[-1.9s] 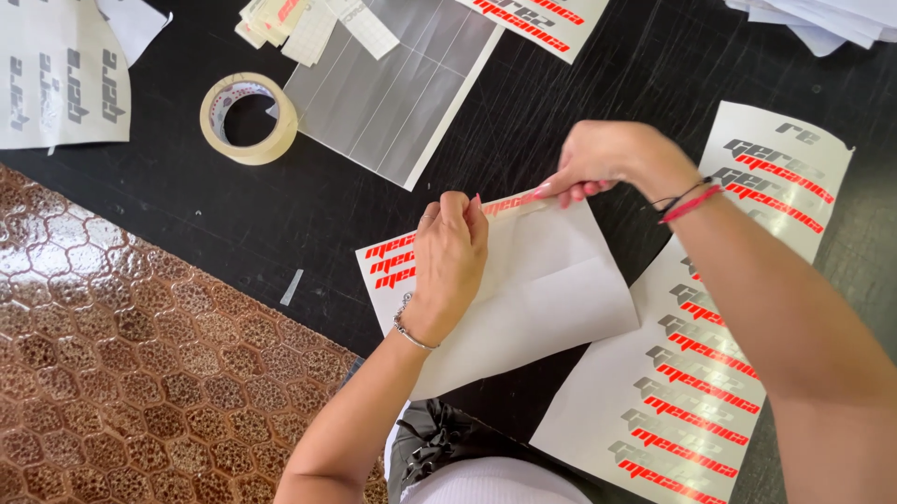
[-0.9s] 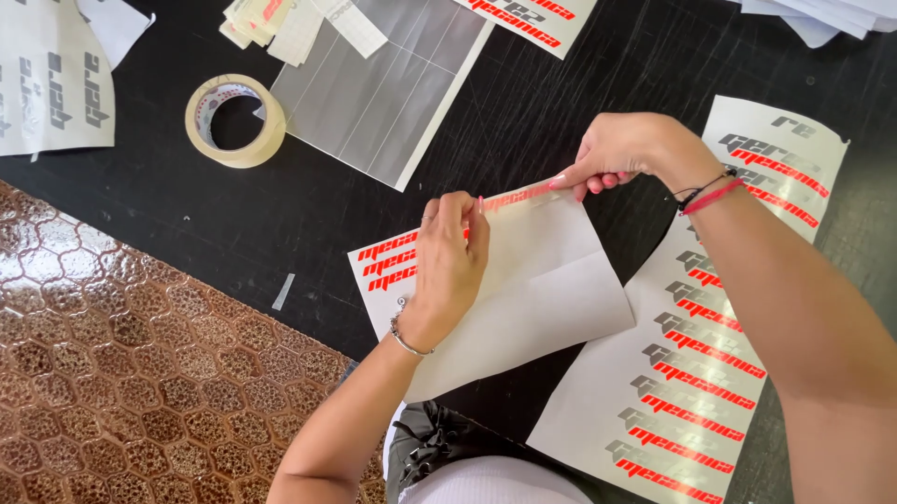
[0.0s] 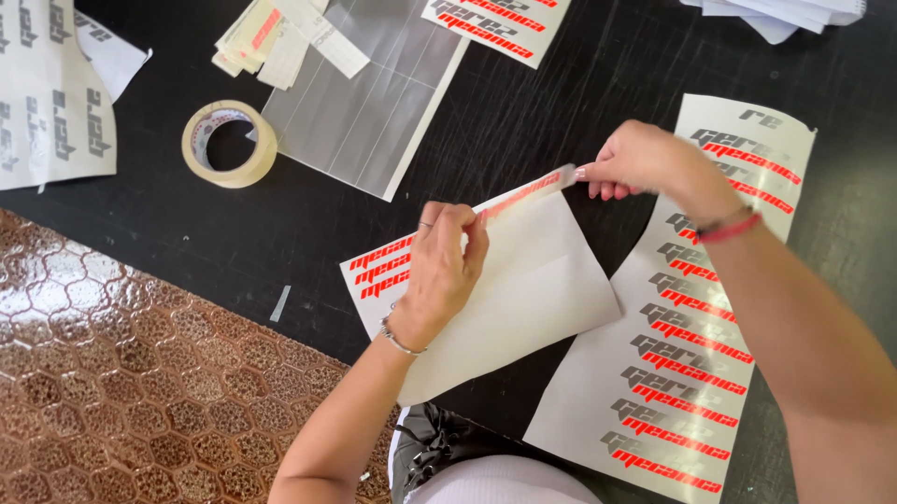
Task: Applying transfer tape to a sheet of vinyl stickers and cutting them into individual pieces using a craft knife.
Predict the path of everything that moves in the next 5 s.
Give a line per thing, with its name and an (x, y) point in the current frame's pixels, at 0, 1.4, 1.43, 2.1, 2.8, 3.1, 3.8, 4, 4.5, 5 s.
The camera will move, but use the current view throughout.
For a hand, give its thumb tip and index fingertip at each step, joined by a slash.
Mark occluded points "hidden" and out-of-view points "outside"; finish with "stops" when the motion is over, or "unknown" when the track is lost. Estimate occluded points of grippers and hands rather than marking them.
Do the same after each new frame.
translucent transfer tape strip: (523, 193) (463, 236) (470, 234) (618, 258) (721, 332) (750, 337) (740, 253) (739, 259) (725, 257) (725, 254)
white backing sheet with red lettering: (488, 291) (402, 159) (403, 158) (389, 170) stops
long sticker sheet with grey and red logos: (687, 301) (687, 301) (687, 301) (727, 341) (707, 335) stops
left hand: (476, 221)/(477, 225) (398, 237)/(387, 249) (403, 237)/(392, 249) (574, 247)/(563, 258) (669, 362)/(658, 362) (688, 374)/(674, 371) (678, 273)/(666, 269) (683, 275)/(673, 272) (663, 267)/(653, 258) (663, 266)/(653, 272)
right hand: (580, 177)/(589, 191) (468, 230)/(478, 178) (485, 250)/(507, 192) (706, 464)/(690, 383) (737, 352)/(736, 341) (789, 323)/(777, 323) (813, 227)/(815, 231) (808, 233)/(810, 246) (790, 231)/(795, 245) (785, 231)/(792, 243)

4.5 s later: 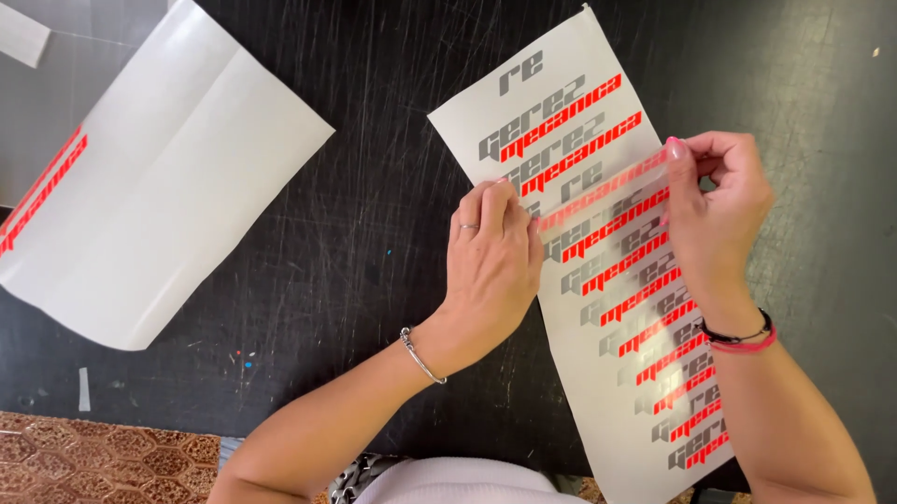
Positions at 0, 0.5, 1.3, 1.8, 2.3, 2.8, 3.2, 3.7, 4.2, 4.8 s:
left hand: (532, 222)/(520, 211) (532, 220)/(521, 232) (533, 219)/(520, 232) (530, 217)/(517, 229) (525, 215)/(516, 224) (524, 216)/(516, 223) (525, 215)/(516, 224) (524, 215)/(516, 211) (488, 231)/(525, 214) (533, 223)/(564, 191)

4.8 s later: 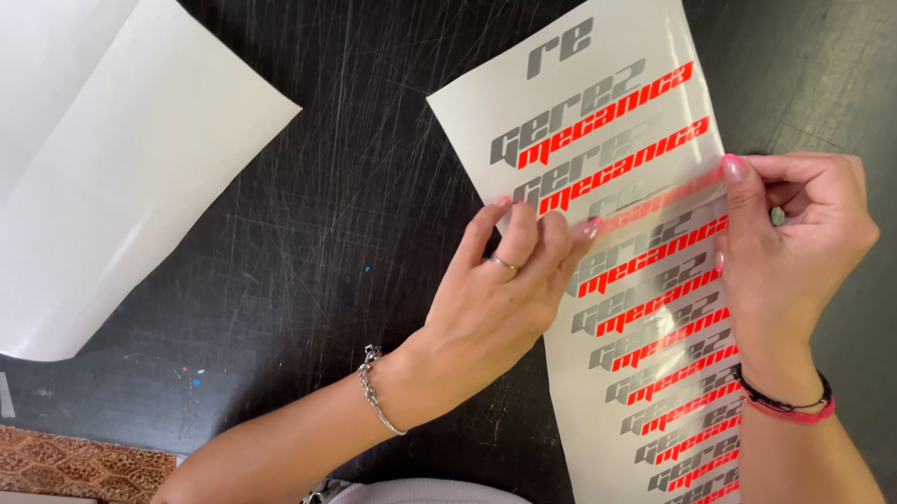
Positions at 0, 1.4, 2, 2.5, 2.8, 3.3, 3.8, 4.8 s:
translucent transfer tape strip: (648, 210) (648, 212) (695, 190) (678, 201) (719, 184) (740, 183) (762, 183) (747, 165)
long sticker sheet with grey and red logos: (645, 280) (645, 280) (645, 280) (645, 280) (645, 280) (666, 274) (672, 282) (661, 279)
left hand: (548, 251)/(594, 218) (608, 312)/(587, 245) (671, 243)/(669, 190) (639, 260)/(630, 216) (698, 232)/(699, 181) (697, 170)/(715, 192) (720, 162)/(725, 172) (717, 183)/(710, 185)
right hand: (737, 157)/(750, 172) (739, 162)/(746, 176) (736, 161)/(744, 182) (746, 183)/(736, 180) (747, 180)/(738, 174) (760, 244)/(736, 198) (843, 165)/(874, 167) (737, 144)/(805, 157)

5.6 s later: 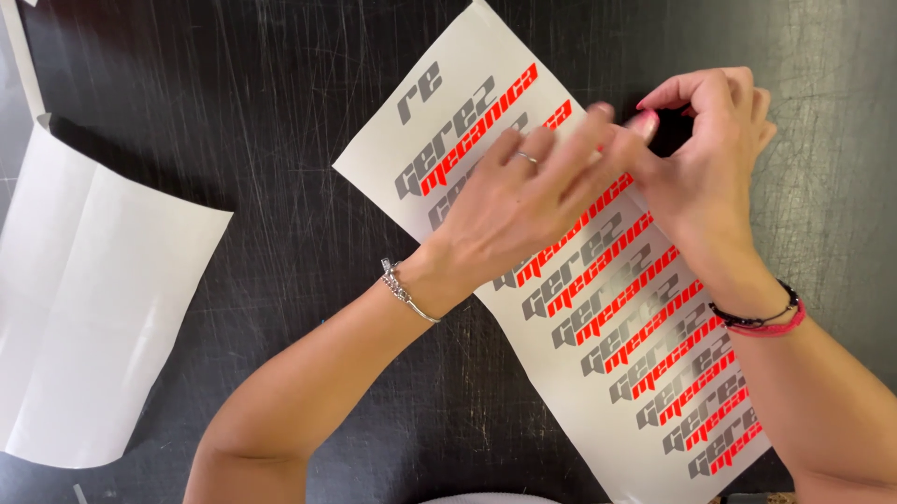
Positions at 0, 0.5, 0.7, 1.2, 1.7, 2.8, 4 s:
translucent transfer tape strip: (585, 150) (580, 159) (577, 159) (574, 174) (568, 182) (544, 195) (521, 204)
left hand: (586, 152)/(629, 126) (579, 168)/(575, 165) (569, 171)/(574, 167) (558, 193)/(554, 201) (550, 204)/(564, 184) (524, 224)/(524, 225) (528, 246)/(505, 258)
right hand: (641, 122)/(652, 114) (595, 123)/(646, 109) (573, 142)/(651, 102) (571, 143)/(652, 105) (573, 145)/(652, 106) (551, 165)/(613, 114) (596, 218)/(567, 204)

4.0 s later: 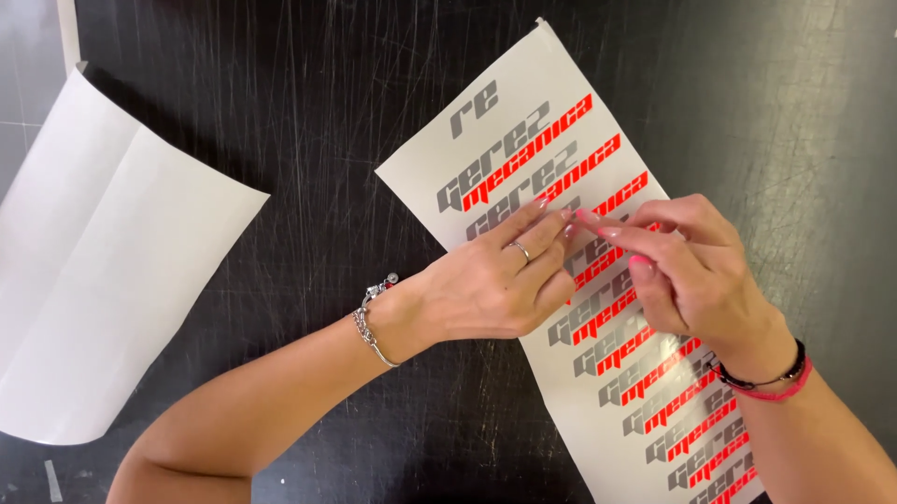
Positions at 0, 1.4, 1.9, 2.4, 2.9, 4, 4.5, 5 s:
translucent transfer tape strip: (572, 225) (555, 247) (564, 239) (560, 242) (564, 244) (546, 254) (542, 256) (533, 260)
left hand: (573, 268)/(547, 277) (526, 277)/(545, 263) (575, 334)/(563, 234) (575, 331)/(561, 242) (573, 328)/(562, 238) (554, 313)/(544, 249) (548, 298)/(537, 257) (533, 302)/(503, 305)
right hand: (642, 249)/(612, 231) (628, 236)/(613, 222) (629, 236)/(608, 220) (624, 243)/(593, 228) (653, 258)/(620, 246) (634, 259)/(593, 251) (612, 262)/(581, 250) (618, 257)/(582, 250)

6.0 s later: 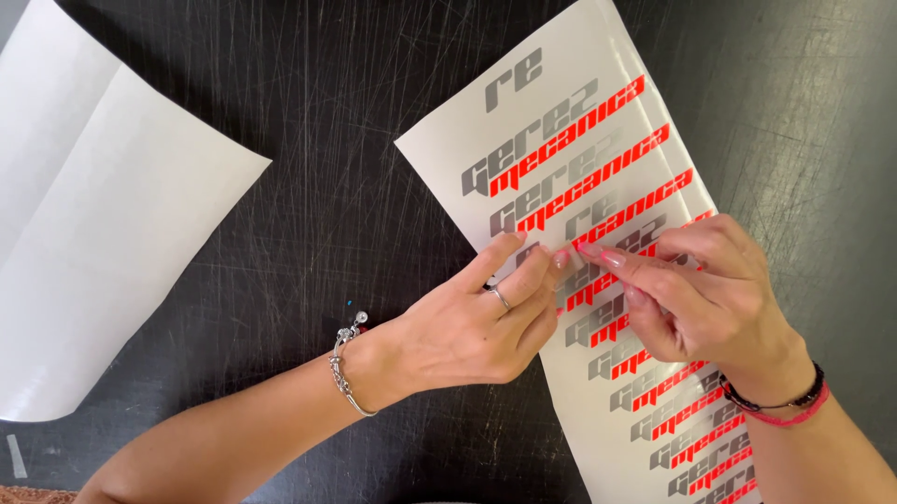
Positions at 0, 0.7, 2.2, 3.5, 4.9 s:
translucent transfer tape strip: (563, 258) (549, 256) (514, 295) outside outside
left hand: (559, 305)/(545, 292) (551, 296)/(534, 305) (499, 354)/(459, 361) outside outside
right hand: (652, 267)/(611, 255) (626, 269)/(591, 253) (620, 271)/(588, 256) (835, 174)/(819, 147) (800, 162)/(786, 144)

